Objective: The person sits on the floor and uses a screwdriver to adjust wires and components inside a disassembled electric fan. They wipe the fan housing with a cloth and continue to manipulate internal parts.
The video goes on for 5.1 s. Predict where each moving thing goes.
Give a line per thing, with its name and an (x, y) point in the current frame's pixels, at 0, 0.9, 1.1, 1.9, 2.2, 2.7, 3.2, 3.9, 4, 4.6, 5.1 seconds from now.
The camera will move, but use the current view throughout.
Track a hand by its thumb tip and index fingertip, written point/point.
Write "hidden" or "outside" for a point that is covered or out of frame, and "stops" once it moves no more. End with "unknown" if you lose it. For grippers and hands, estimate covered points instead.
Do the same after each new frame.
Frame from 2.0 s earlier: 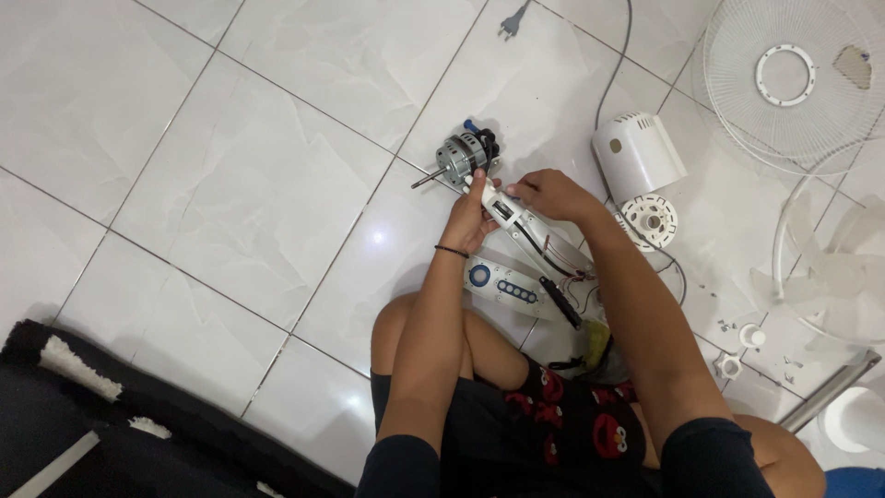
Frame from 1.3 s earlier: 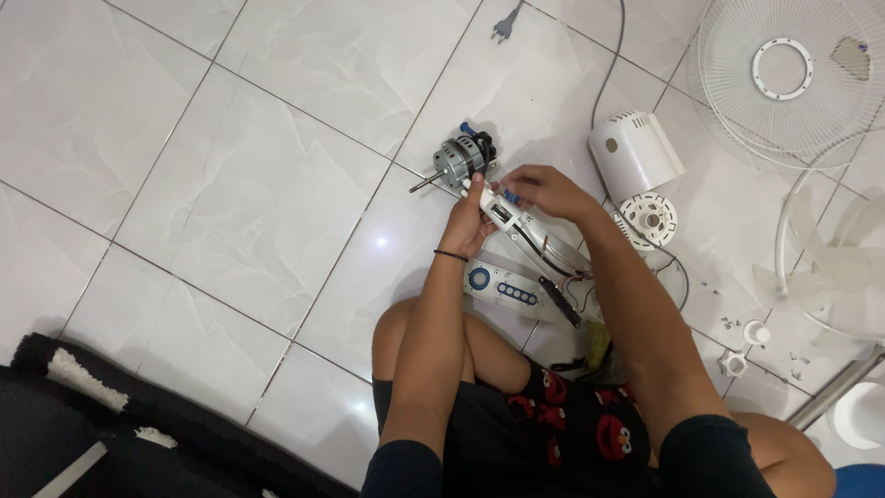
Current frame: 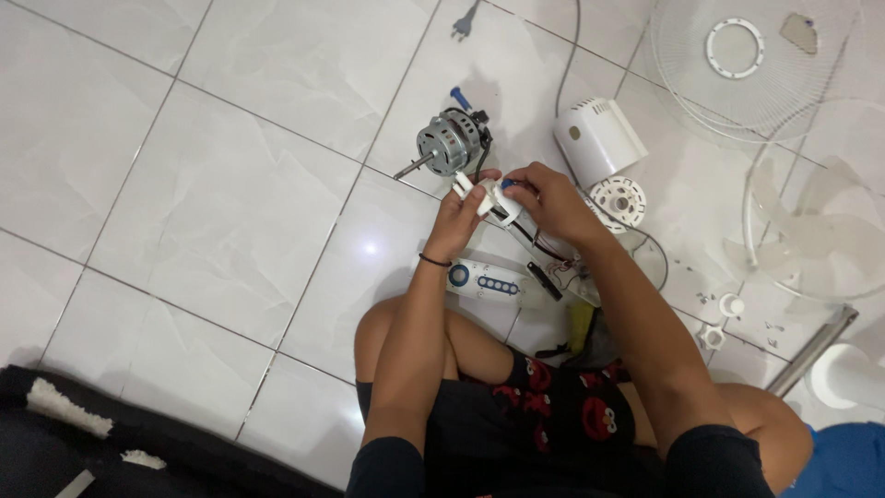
fan motor with white neck housing: (498, 206) (508, 213) (507, 213) (509, 213) (486, 188) (493, 198) (493, 201) (484, 199) (482, 200) stops
black push-button switch block: (545, 281) (545, 281) (545, 281) (545, 281) (545, 281) (545, 281) (545, 281) (545, 281) (545, 281) (604, 245) (588, 247)
left hand: (479, 187)/(494, 174) (492, 210)/(502, 176) (491, 210)/(501, 175) (480, 204)/(484, 173) (448, 174)/(454, 157) (437, 176)/(442, 168) (434, 181)/(450, 181) (429, 185)/(441, 203) (423, 189)/(440, 203) (505, 289)/(508, 293) (497, 280)/(490, 277)
right hand: (508, 194)/(507, 181) (517, 214)/(527, 194) (507, 202)/(525, 196) (558, 204)/(566, 208) (651, 253)/(659, 255) (618, 268)/(630, 248) (602, 267)/(617, 245) (595, 263)/(609, 252) (595, 262)/(606, 255) (564, 275)/(568, 258) (553, 272)/(553, 259)

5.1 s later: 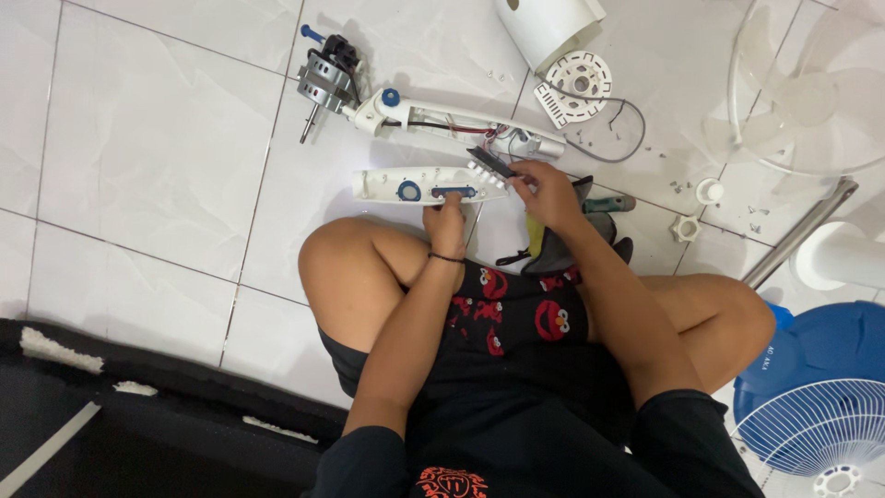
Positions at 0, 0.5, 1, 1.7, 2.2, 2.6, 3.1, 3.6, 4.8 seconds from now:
white control panel cover: (430, 187) (428, 187) (415, 187) (415, 187) (418, 188) (424, 183) (445, 178) (466, 148) (460, 147)
black push-button switch block: (491, 165) (511, 165) (547, 135) (511, 179) (501, 171) (498, 171) (498, 169) (493, 165) (481, 179)
left hand: (457, 193)/(451, 191) (453, 200)/(446, 193) (480, 166)/(470, 141) (493, 176)/(489, 164) (443, 208)/(401, 203) (455, 204)/(427, 201) (463, 212)/(451, 192) (478, 179)/(454, 149) (485, 175)/(476, 164)
right hand: (512, 181)/(513, 165) (543, 164)/(536, 165) (576, 140)/(571, 148) (536, 179)/(531, 175) (525, 182)/(519, 178) (525, 182)/(517, 178) (519, 188)/(513, 181) (510, 192)/(512, 179) (496, 210)/(500, 197)

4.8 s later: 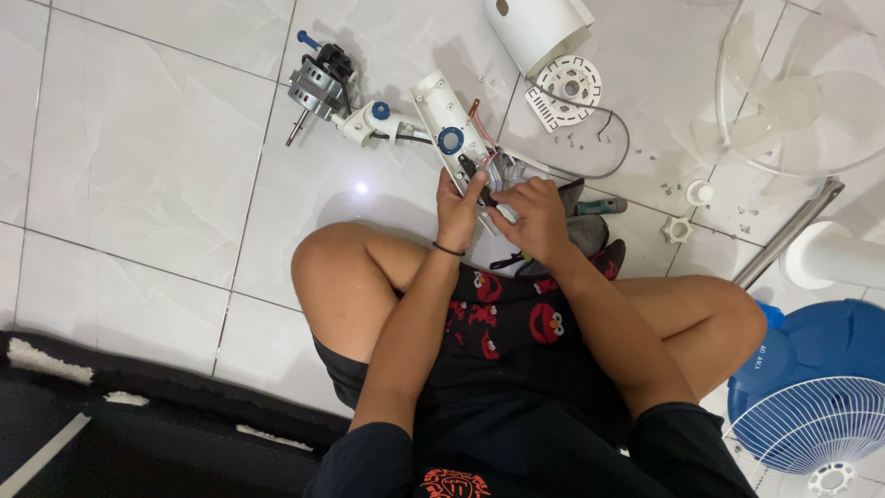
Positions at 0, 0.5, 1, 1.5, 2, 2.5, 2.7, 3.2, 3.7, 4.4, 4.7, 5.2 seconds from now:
white control panel cover: (455, 147) (448, 165) (446, 167) (448, 158) (447, 155) (448, 161) (450, 159) (457, 160) (452, 165) (445, 166) stops
black push-button switch block: (476, 180) (470, 191) (474, 184) (475, 176) (470, 171) (481, 175) (490, 174) (528, 175) (516, 176) (486, 182) (471, 183) (462, 183)
green-handled screwdriver: (596, 206) (596, 206) (596, 206) (596, 206) (596, 206) (596, 206) (596, 206) (611, 210) (604, 213) (678, 175) (586, 139) (542, 128)
left hand: (481, 174)/(471, 163) (472, 181)/(457, 172) (470, 179)/(455, 164) (475, 175)/(461, 156) (483, 179)/(465, 163) (471, 173)/(465, 162) (472, 172)/(465, 162) (478, 176)/(463, 162) (475, 180)/(458, 164) (470, 177)/(451, 163) (462, 174)/(449, 173) (463, 177)/(449, 177)
right hand: (492, 210)/(495, 197) (518, 180)/(520, 151) (498, 201)/(498, 191) (503, 197)/(502, 186) (507, 200)/(489, 184) (537, 183)/(534, 180) (535, 192)/(536, 183) (604, 215)/(604, 203) (610, 230)/(597, 210) (685, 193)/(694, 181) (592, 149)/(601, 143) (546, 140)/(557, 133)

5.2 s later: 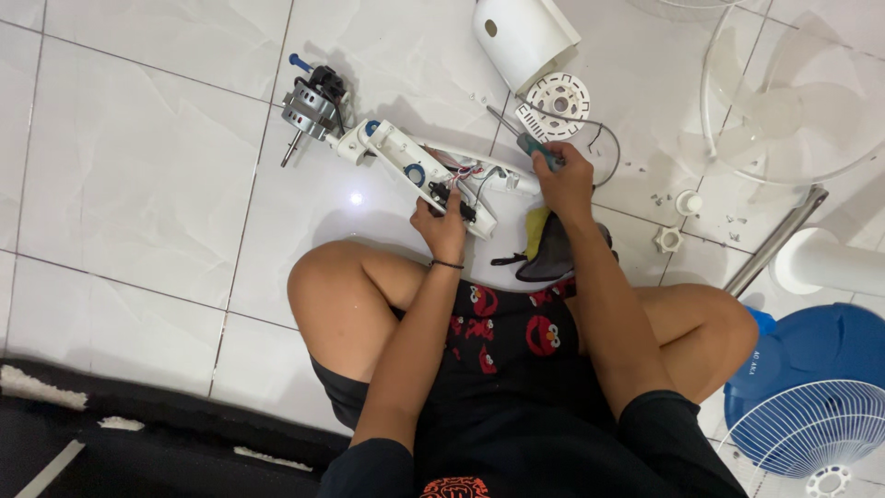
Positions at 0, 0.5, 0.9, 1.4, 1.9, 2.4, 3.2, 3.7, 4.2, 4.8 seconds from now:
white control panel cover: (429, 180) (436, 193) (440, 198) (440, 198) (440, 198) (440, 198) (440, 198) (440, 198) (447, 196) (449, 184)
black push-button switch block: (452, 202) (465, 207) (479, 215) (479, 215) (479, 215) (479, 215) (479, 215) (472, 206) (477, 211) (479, 201)
green-handled screwdriver: (531, 144) (529, 143) (552, 174) (561, 236) (557, 238) (554, 240) (559, 237) (569, 222) stops
left hand: (454, 191)/(440, 190) (453, 190)/(415, 193) (440, 184)/(417, 168) (496, 213)/(497, 201) (477, 202)/(469, 176) (476, 203)/(486, 195) (485, 212)/(492, 196) (454, 199)/(413, 213) (471, 193)/(434, 195) (465, 188)/(452, 176)
right hand: (536, 154)/(546, 147) (533, 154)/(541, 148) (571, 188)/(572, 178) (581, 247)/(577, 236) (573, 248)/(573, 235) (569, 248)/(571, 235) (568, 252)/(574, 232) (579, 240)/(586, 223) (570, 238)/(576, 222) (572, 239)/(579, 224)

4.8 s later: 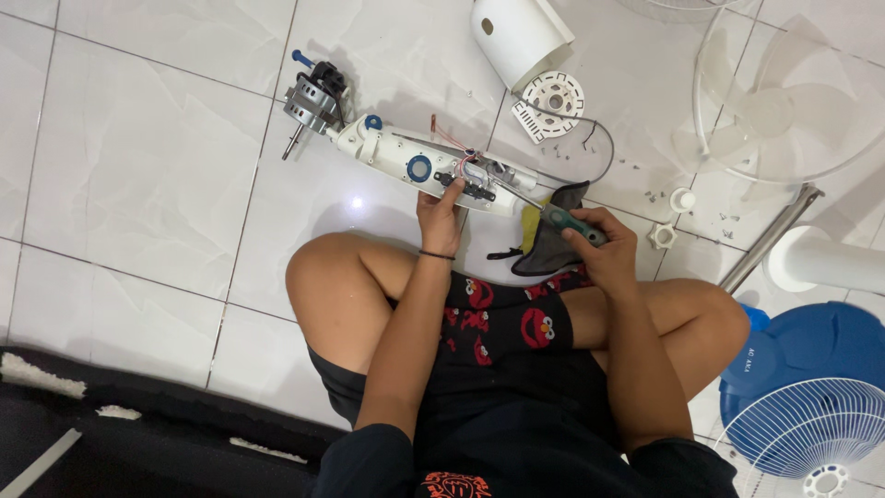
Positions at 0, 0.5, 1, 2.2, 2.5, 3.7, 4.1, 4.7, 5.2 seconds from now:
green-handled screwdriver: (555, 216) (550, 218) (544, 221) (522, 210) (525, 204) (506, 203) stops
left hand: (459, 183)/(446, 172) (459, 183)/(448, 169) (461, 186)/(454, 174) (454, 182)/(452, 172) (464, 189)/(454, 174) (471, 190)/(461, 175) stops
right hand: (565, 232)/(571, 217) (562, 234)/(568, 219) (555, 236)/(562, 221) (533, 225)/(541, 209) (540, 219)/(547, 201) (518, 219)/(523, 199) (518, 228)/(533, 199) (518, 224)/(536, 212) (514, 227)/(533, 211)

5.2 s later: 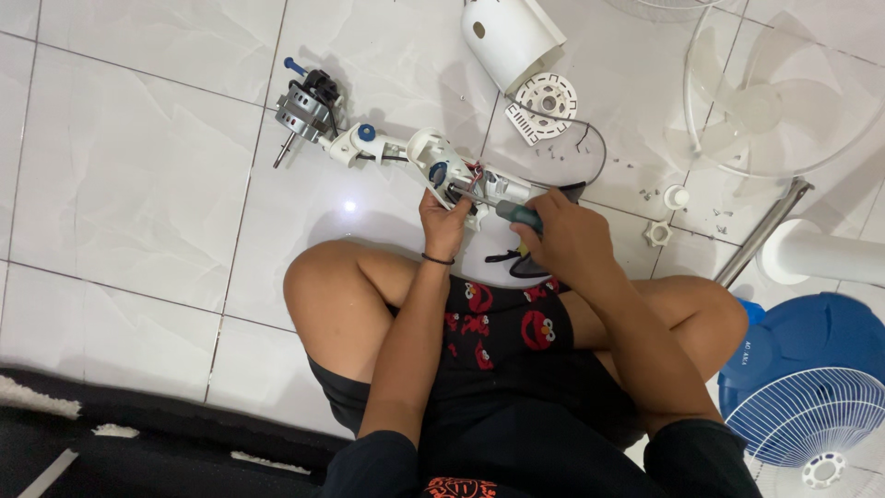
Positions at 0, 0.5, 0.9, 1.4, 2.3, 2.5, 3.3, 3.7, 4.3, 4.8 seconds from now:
green-handled screwdriver: (507, 210) (510, 211) (510, 211) (512, 212) (509, 215) (511, 211) (513, 209) (575, 212) (528, 196) (529, 198)
right hand: (514, 228)/(533, 213) (517, 229)/(534, 214) (520, 234)/(534, 211) (522, 233)/(538, 211) (517, 237)/(533, 212) (516, 230)/(533, 213) (516, 228)/(533, 209) (569, 229)/(581, 213) (497, 221)/(511, 222) (498, 220)/(513, 222)

